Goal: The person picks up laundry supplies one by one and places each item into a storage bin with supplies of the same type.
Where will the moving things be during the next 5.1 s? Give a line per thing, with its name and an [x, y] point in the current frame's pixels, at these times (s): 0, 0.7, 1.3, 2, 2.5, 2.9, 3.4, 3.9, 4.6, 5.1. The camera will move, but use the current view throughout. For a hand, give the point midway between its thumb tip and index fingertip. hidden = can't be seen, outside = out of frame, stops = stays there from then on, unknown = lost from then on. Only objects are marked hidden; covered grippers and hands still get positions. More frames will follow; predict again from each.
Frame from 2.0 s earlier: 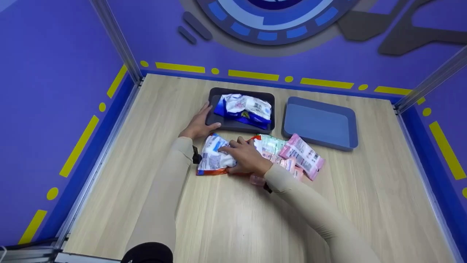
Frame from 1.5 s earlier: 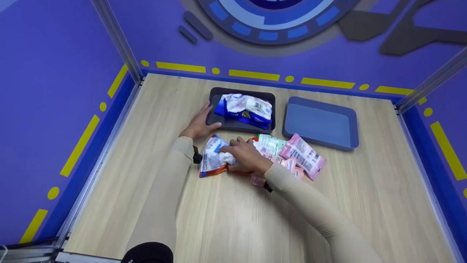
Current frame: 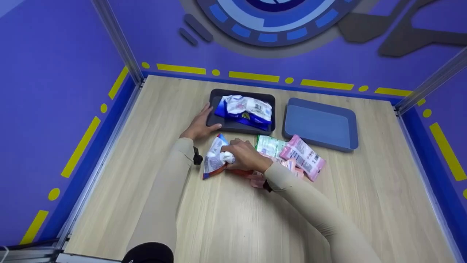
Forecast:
white, blue and orange detergent pouch: [228, 158] [228, 157] [229, 157] [230, 156] [230, 155] [231, 155] [232, 155] [237, 152] [241, 149] [242, 148]
right hand: [227, 165] [227, 164] [228, 163] [228, 163] [229, 162] [230, 161] [230, 160] [235, 158] [238, 154] [240, 153]

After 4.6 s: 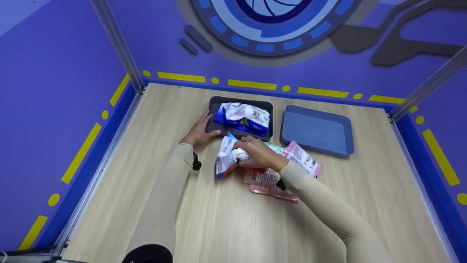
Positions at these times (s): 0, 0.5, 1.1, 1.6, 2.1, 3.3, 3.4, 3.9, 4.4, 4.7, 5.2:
white, blue and orange detergent pouch: [239, 155] [241, 153] [243, 149] [245, 147] [246, 141] [246, 127] [246, 127] [247, 122] [246, 115] [246, 112] [245, 108]
right hand: [237, 160] [239, 159] [240, 154] [241, 151] [243, 146] [245, 132] [245, 131] [245, 126] [245, 118] [244, 115] [244, 110]

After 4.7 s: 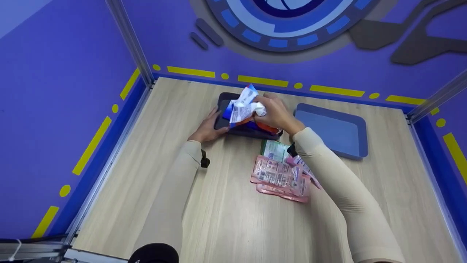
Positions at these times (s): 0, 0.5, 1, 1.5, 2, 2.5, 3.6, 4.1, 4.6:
right hand: [254, 113] [253, 108] [252, 105] [250, 104] [250, 106] [249, 108] [248, 112] stops

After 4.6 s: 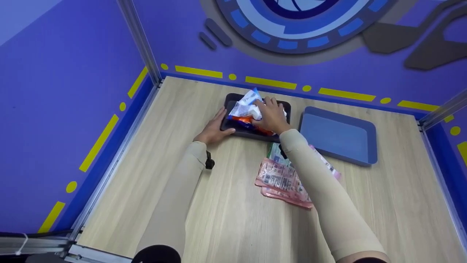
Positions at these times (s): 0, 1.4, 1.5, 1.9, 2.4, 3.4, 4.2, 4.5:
left hand: [233, 122] [233, 122] [233, 122] [233, 122] [233, 122] [232, 118] [249, 112] [262, 111]
right hand: [255, 114] [255, 114] [256, 115] [259, 117] [265, 121] [279, 134] [284, 150] [285, 155]

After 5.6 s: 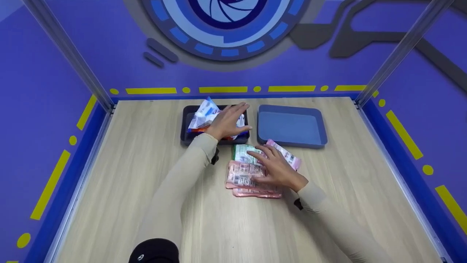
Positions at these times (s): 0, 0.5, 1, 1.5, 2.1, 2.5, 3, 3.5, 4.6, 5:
left hand: [252, 120] [262, 125] [263, 131] stops
right hand: [252, 169] [252, 174] [252, 176] [251, 180] [249, 183] [249, 185] [249, 184] [248, 184] [250, 187] [252, 187]

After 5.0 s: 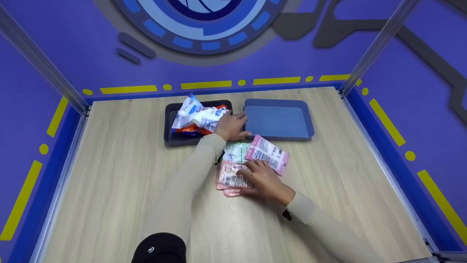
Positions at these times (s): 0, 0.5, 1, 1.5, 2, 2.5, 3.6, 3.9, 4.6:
salmon-pink pouch with white label: [244, 176] [246, 177] [247, 177] [249, 177] [253, 177] [256, 176] [261, 175] [264, 173] [267, 167]
right hand: [241, 185] [241, 186] [242, 185] [245, 185] [250, 185] [252, 184] [259, 181] [262, 179] [267, 174]

